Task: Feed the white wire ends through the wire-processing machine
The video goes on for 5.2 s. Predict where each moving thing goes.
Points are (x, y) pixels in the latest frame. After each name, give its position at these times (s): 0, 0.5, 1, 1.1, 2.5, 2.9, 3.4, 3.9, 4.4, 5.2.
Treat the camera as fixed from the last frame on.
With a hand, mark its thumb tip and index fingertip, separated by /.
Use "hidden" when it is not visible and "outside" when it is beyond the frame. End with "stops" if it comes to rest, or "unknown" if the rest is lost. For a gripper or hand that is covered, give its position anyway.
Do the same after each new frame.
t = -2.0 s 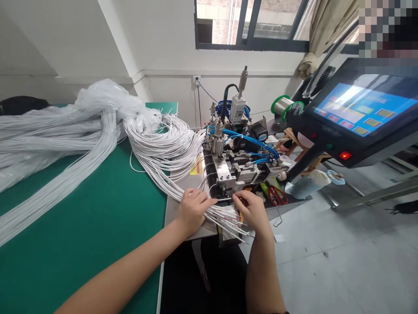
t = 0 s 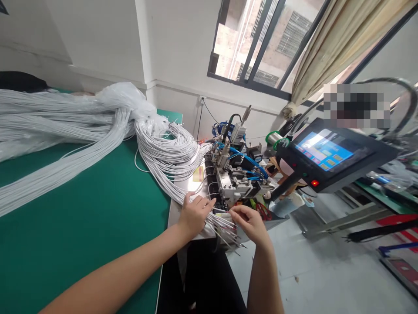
bundle of white wires: (174, 192) (174, 193) (180, 196) (181, 197) (179, 190) (180, 189) (181, 189) (180, 189) stops
left hand: (203, 207)/(216, 200) (201, 208)/(212, 206) (210, 209)/(217, 211) (211, 209)/(218, 211) (205, 212)/(218, 207) (216, 207)/(219, 202) (215, 207)/(220, 203) (211, 206)/(218, 207) (208, 212)/(220, 206) (206, 212)/(219, 205)
right hand: (231, 213)/(230, 215) (228, 204)/(227, 208) (229, 201)/(227, 206) (230, 200)/(228, 205) (229, 203)/(230, 211) (237, 209)/(235, 215) (235, 210)/(231, 211) (234, 204)/(228, 205) (233, 205)/(230, 209) (230, 203)/(231, 211)

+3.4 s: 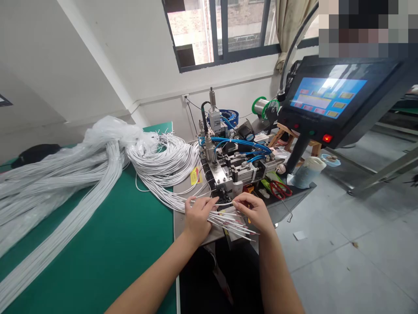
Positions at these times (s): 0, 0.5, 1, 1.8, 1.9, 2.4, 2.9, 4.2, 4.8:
left hand: (215, 206)/(219, 199) (211, 206)/(220, 204) (211, 212)/(222, 203) (210, 212)/(221, 202) (209, 213)/(220, 203) (214, 205)/(219, 197) (212, 207)/(221, 201) stops
right hand: (234, 203)/(233, 204) (233, 197)/(229, 199) (235, 197)/(234, 201) (231, 195)/(237, 203) (232, 195)/(237, 203) (242, 196)/(242, 201) (236, 202)/(235, 204) (232, 195)/(235, 201) (231, 196)/(236, 202)

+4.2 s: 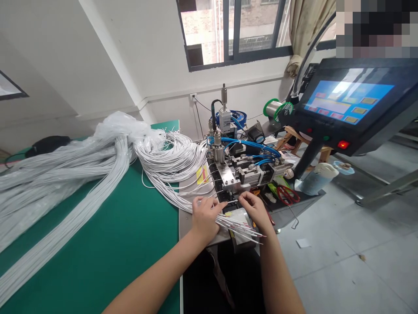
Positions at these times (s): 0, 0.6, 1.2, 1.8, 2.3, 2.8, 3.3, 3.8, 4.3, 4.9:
left hand: (215, 213)/(227, 204) (217, 211)/(225, 206) (220, 206)/(224, 201) (217, 204)/(222, 199) (216, 208)/(218, 211) (214, 209)/(221, 211) (212, 213)/(224, 207) (212, 213)/(228, 203) (215, 214)/(225, 205) (212, 209)/(225, 201)
right hand: (239, 197)/(242, 204) (239, 198)/(243, 205) (243, 204)/(243, 209) (234, 202)/(234, 208) (236, 202)/(235, 206) (235, 203)/(231, 202) (239, 202)/(238, 204) (240, 198)/(241, 203) (238, 199)/(242, 204) (247, 198)/(248, 204)

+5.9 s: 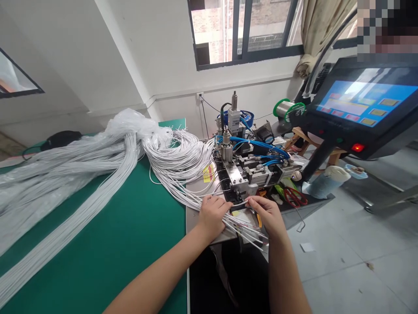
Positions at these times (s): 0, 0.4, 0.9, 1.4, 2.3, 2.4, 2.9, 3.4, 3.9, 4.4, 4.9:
white wire: hidden hidden hidden hidden (237, 219) (237, 218) (239, 200) stops
right hand: (249, 200)/(245, 202) (248, 199)/(248, 202) (245, 198)/(248, 204) (245, 199)/(248, 204) (247, 223)/(245, 222) (246, 221)/(244, 220) (247, 197)/(243, 198) (248, 202)/(244, 202) (249, 202)/(248, 204) (246, 198)/(248, 203) (245, 197)/(249, 204)

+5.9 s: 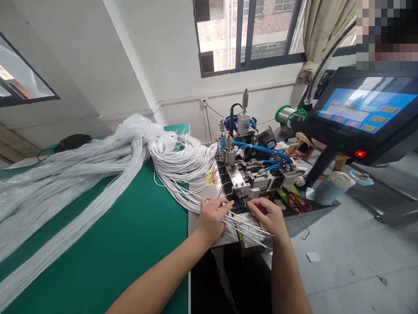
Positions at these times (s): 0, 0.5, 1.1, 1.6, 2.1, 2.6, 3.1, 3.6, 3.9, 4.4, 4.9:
white wire: hidden (233, 207) (239, 214) (241, 206) (242, 205) (240, 205) hidden hidden hidden hidden hidden
left hand: (219, 209)/(234, 203) (221, 208)/(233, 203) (229, 216)/(230, 219) (223, 212)/(235, 206) (221, 218)/(237, 206) (224, 217)/(234, 209) (221, 212)/(234, 202) (227, 209)/(234, 202) (223, 212)/(234, 208) (222, 216)/(238, 207) (222, 216)/(239, 205)
right hand: (250, 204)/(249, 207) (236, 206)/(235, 210) (245, 207)/(246, 213) (248, 203)/(248, 207) (248, 201)/(251, 209) (248, 202)/(251, 210) (258, 206)/(260, 215) (249, 205)/(249, 206) (249, 203)/(245, 204) (249, 205)/(248, 206) (249, 202)/(251, 209)

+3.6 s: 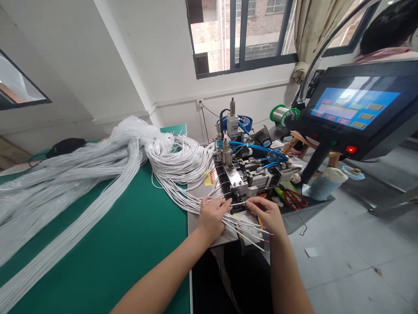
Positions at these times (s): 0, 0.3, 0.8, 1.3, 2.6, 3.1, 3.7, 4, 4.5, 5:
white wire: hidden hidden hidden hidden hidden (247, 211) (242, 207) (239, 207) stops
left hand: (226, 208)/(233, 201) (222, 211)/(233, 206) (221, 215)/(236, 206) (221, 216)/(237, 204) (226, 208)/(232, 200) (228, 212)/(238, 207) (231, 213)/(234, 216) (227, 212)/(231, 214) (225, 216)/(235, 206) (226, 212)/(233, 207)
right hand: (247, 203)/(247, 204) (247, 201)/(243, 203) (247, 203)/(247, 204) (247, 200)/(249, 207) (256, 208)/(257, 216) (260, 211)/(260, 216) (250, 202)/(248, 203) (249, 202)/(245, 204) (247, 200)/(248, 205) (246, 200)/(249, 207)

